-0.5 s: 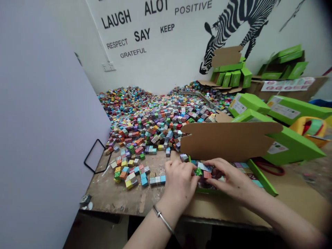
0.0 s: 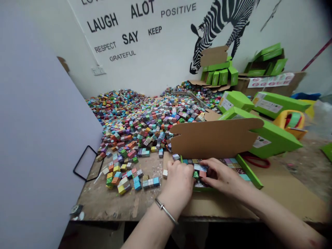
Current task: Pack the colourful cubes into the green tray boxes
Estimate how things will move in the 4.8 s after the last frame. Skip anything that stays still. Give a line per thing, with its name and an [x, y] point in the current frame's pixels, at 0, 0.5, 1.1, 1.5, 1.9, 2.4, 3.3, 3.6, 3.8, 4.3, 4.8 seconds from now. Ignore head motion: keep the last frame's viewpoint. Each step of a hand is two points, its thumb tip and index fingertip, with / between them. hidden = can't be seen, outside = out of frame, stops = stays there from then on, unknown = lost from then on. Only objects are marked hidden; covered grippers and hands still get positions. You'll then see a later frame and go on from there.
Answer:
green patterned cube: [196, 175] hidden hidden hidden hidden [182, 165] hidden hidden hidden hidden hidden
bunch of red and blue cubes: [201, 171] [202, 173] [187, 164] [189, 164] [191, 165] [193, 165] hidden hidden hidden hidden hidden
cream cube: [165, 174] [165, 174] [165, 174] [165, 174] [165, 174] [165, 174] [165, 174] [165, 174] [165, 174] [185, 165] [206, 157]
left hand: [191, 175]/[192, 176] [193, 176]/[197, 169] [137, 193]/[138, 183] [127, 198]/[131, 185] [128, 197]/[133, 184] [168, 189]/[171, 175] [211, 184]/[200, 165] [214, 186]/[201, 165] [205, 174]/[198, 166] unknown
right hand: [204, 175]/[198, 166] [201, 175]/[194, 168] [185, 168]/[182, 162] [142, 160]/[142, 155] [141, 160]/[143, 155] [207, 168]/[204, 159] [205, 167]/[199, 159] [201, 164]/[195, 158] unknown

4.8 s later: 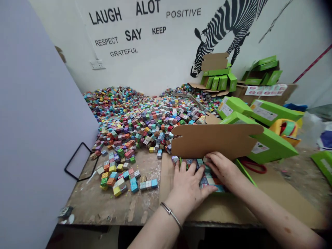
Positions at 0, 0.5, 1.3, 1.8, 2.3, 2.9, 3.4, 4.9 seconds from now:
bunch of purple and green cubes: hidden hidden hidden hidden [120, 151] [120, 151] [133, 149] [189, 173]
left hand: [217, 189]/[205, 167] [216, 189]/[204, 166] [171, 198]/[166, 181] [110, 180]/[106, 173] [115, 185]/[118, 176] [118, 186]/[124, 180] [119, 184]/[123, 180] [109, 191]/[112, 182]
right hand: [207, 161]/[202, 160] [211, 173]/[208, 161] [182, 187]/[178, 177] [125, 202]/[113, 179] [127, 154]/[121, 148] [117, 157]/[118, 154] [125, 150]/[134, 151] [152, 187]/[148, 179]

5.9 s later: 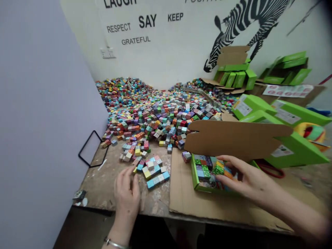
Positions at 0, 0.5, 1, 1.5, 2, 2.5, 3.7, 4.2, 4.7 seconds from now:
row of blue and white cubes: [158, 181] [158, 181] [158, 181] [158, 182] [183, 182] [220, 181] [217, 185] stops
bunch of green and orange cubes: [218, 167] [218, 172] [211, 172] stops
tan patterned cube: [163, 169] [163, 169] [163, 169] [163, 169] [163, 169] [163, 169] [161, 175] [178, 175] [224, 170]
left hand: [137, 176]/[137, 167] [219, 198]/[211, 174] [213, 203]/[208, 180] [151, 190]/[149, 184] [174, 187]/[174, 182] [209, 181]/[212, 182] [135, 183]/[137, 174] [137, 180]/[139, 172] [141, 180]/[142, 172]
right hand: [219, 175]/[215, 160] [224, 180]/[220, 165] [225, 180]/[219, 167] [170, 182]/[160, 176] [194, 182]/[187, 179] [229, 183]/[220, 178] [165, 186]/[158, 177] [184, 177]/[176, 172] [228, 173]/[225, 174]

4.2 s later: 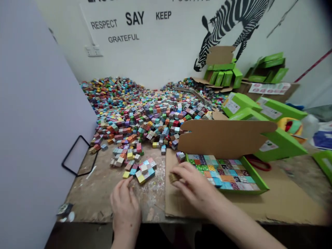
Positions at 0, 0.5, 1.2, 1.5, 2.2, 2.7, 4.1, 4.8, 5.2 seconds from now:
block of pastel and yellow cubes: [146, 171] [146, 171] [146, 171] [146, 171] [146, 171] [146, 171] [144, 174] [143, 181] [143, 182]
tan patterned cube: [173, 178] [218, 168] hidden hidden hidden hidden hidden hidden hidden
yellow cube: [156, 145] [156, 145] [156, 145] [156, 145] [157, 146] [225, 174] hidden hidden hidden
left hand: [130, 187]/[132, 178] [134, 186]/[136, 177] [135, 191]/[137, 178] [132, 194]/[136, 178] [135, 189]/[138, 177] [139, 185]/[139, 176] [140, 191]/[134, 176] [142, 192]/[135, 178] [143, 192]/[135, 179]
right hand: [179, 180]/[171, 175] [221, 171]/[219, 173] [142, 175]/[140, 166] [158, 155]/[156, 155] [157, 149]/[160, 151] [227, 176]/[226, 173] [149, 183]/[140, 167] [141, 174]/[137, 173] [141, 177]/[138, 181]

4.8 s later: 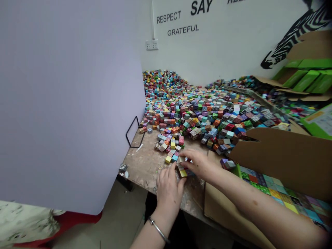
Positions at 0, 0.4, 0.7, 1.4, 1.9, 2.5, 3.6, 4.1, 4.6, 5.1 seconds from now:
block of pastel and yellow cubes: [183, 169] [183, 171] [189, 169] [190, 170] [303, 198] [311, 197] hidden [289, 202] stops
short row of blue and orange cubes: [200, 158] [200, 158] [200, 158] [200, 158] [200, 158] [200, 158] [200, 158] [191, 155] [272, 187] [315, 210]
left hand: [181, 179]/[177, 164] [182, 179]/[177, 165] [183, 181]/[179, 162] [184, 178]/[181, 159] [298, 211]/[291, 173] [321, 209]/[305, 181] [264, 205]/[258, 189] [194, 177]/[192, 170] [197, 179]/[195, 172] [204, 181]/[200, 176]
right hand: [183, 162]/[178, 160] [182, 165]/[178, 168] [195, 182]/[185, 155] [199, 175]/[193, 168] [325, 209]/[295, 186] [330, 207]/[307, 183] [277, 199]/[265, 182] [193, 155]/[193, 153] [269, 192]/[257, 179] outside/[313, 199]

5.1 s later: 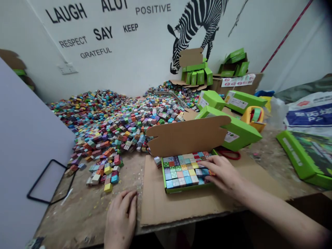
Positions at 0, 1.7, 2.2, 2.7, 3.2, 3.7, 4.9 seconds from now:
bunch of lilac, grey and orange cubes: [96, 174] [119, 171] [116, 175] [119, 174] [124, 188] [131, 200] [133, 192]
left hand: [135, 199]/[135, 194] [117, 175]/[113, 167] [117, 189]/[109, 178] [121, 189]/[110, 178] [112, 188]/[119, 178] [126, 188]/[126, 184] [132, 194]/[131, 189]

